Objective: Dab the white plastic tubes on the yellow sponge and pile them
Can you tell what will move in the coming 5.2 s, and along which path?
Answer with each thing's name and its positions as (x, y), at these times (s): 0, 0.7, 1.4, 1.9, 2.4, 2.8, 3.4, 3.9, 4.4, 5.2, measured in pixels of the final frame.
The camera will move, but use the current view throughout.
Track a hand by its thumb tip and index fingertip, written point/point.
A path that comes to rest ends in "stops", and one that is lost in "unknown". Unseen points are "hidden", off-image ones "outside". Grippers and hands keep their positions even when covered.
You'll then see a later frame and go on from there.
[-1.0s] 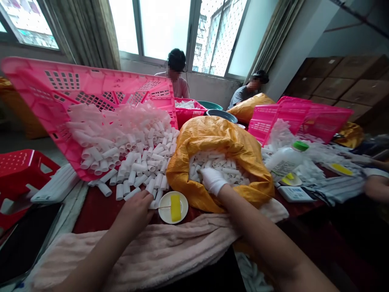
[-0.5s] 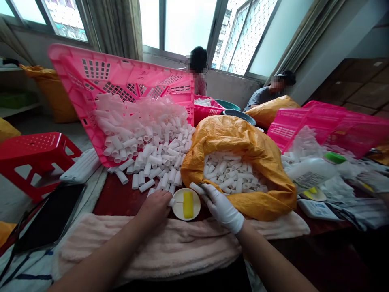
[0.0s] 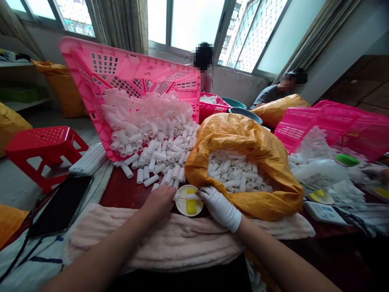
white plastic tube: (194, 197) (191, 207) (188, 202) (249, 244) hidden hidden hidden hidden hidden hidden
translucent white tube cap: (176, 196) (175, 195) (179, 203) (234, 239) hidden hidden hidden hidden hidden hidden
white plastic tube: hidden hidden hidden hidden hidden (227, 177) (192, 192) (192, 201) (193, 196) (209, 241)
translucent white tube cap: hidden hidden hidden hidden hidden (176, 193) (177, 192) (177, 191) (179, 192) (198, 244)
left hand: (170, 198)/(172, 199) (170, 197)/(172, 198) (178, 203)/(177, 204) (177, 200)/(186, 197) unknown
right hand: (202, 197)/(194, 194) (199, 210)/(192, 208) (191, 193)/(187, 195) (253, 238)/(249, 230) (266, 218)/(260, 209) (229, 182)/(225, 179) (200, 194)/(192, 189) (200, 204)/(193, 201) (203, 193)/(201, 185) (222, 237)/(217, 237)

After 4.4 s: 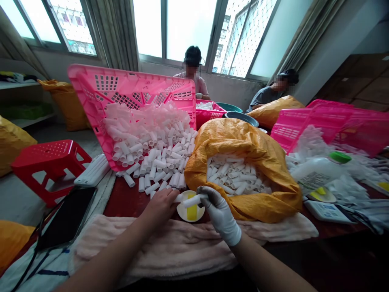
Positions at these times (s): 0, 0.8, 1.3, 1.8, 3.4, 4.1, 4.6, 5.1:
white plastic tube: (193, 201) (210, 244) hidden hidden hidden hidden hidden hidden
translucent white tube cap: (180, 198) (200, 249) hidden hidden hidden hidden hidden hidden
white plastic tube: hidden hidden hidden hidden (194, 212) (196, 218) (267, 267) hidden
translucent white tube cap: hidden hidden (151, 203) (168, 196) (177, 201) (189, 222) (249, 259) hidden
left hand: (178, 201)/(180, 196) (206, 259)/(211, 252) (144, 207)/(153, 200) (165, 201)/(170, 195) (170, 203)/(176, 202) (192, 224)/(189, 223) (180, 228)/(183, 223) (151, 211)/(150, 208)
right hand: (203, 197)/(200, 189) (223, 240)/(218, 241) unknown

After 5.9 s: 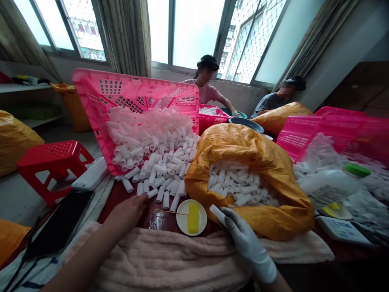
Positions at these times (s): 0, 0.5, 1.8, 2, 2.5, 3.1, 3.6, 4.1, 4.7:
white plastic tube: hidden (198, 205) (191, 213) (190, 224) (202, 268) hidden hidden hidden hidden
translucent white tube cap: (151, 194) (171, 212) (174, 214) (180, 226) (192, 270) hidden hidden hidden hidden
white plastic tube: hidden hidden hidden hidden hidden hidden (222, 168) (195, 204) (194, 214)
translucent white tube cap: hidden hidden hidden hidden hidden (149, 201) (176, 213) stops
left hand: (149, 204)/(151, 197) (173, 213)/(169, 214) (175, 217)/(177, 211) (185, 232)/(182, 231) (196, 281)/(201, 270) (147, 207)/(146, 206) (172, 215)/(173, 217) (174, 214)/(172, 215) (173, 214)/(171, 214)

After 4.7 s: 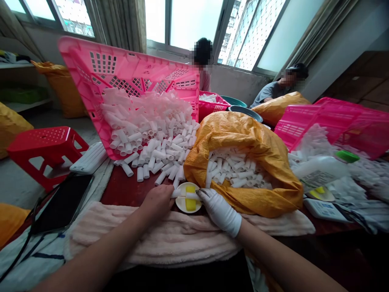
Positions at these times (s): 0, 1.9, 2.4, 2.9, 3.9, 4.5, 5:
white plastic tube: hidden (208, 182) (206, 178) (197, 185) (194, 199) (197, 208) (214, 208)
translucent white tube cap: hidden (164, 183) (164, 184) (168, 189) (166, 191) (166, 190) (162, 187)
left hand: (173, 196)/(171, 196) (164, 196)/(170, 196) (169, 198)/(172, 200) (168, 201)/(173, 203) (168, 202)/(171, 203) (169, 204)/(172, 204) (155, 196)/(162, 197)

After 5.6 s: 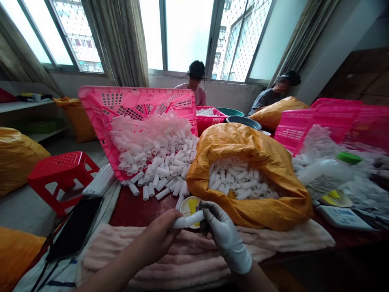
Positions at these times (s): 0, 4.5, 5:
white plastic bottle with green cap: (328, 174) hidden (208, 166)

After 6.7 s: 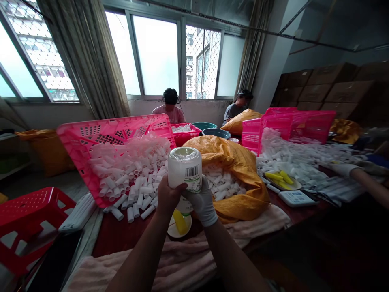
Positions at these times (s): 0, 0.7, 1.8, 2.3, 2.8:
white plastic bottle with green cap: (185, 174) (179, 169) (178, 170) (173, 168) (169, 166)
left hand: (185, 182)/(177, 174) (179, 178)/(174, 170) (176, 181)/(172, 169) (170, 179)/(166, 167) (168, 176)/(163, 167)

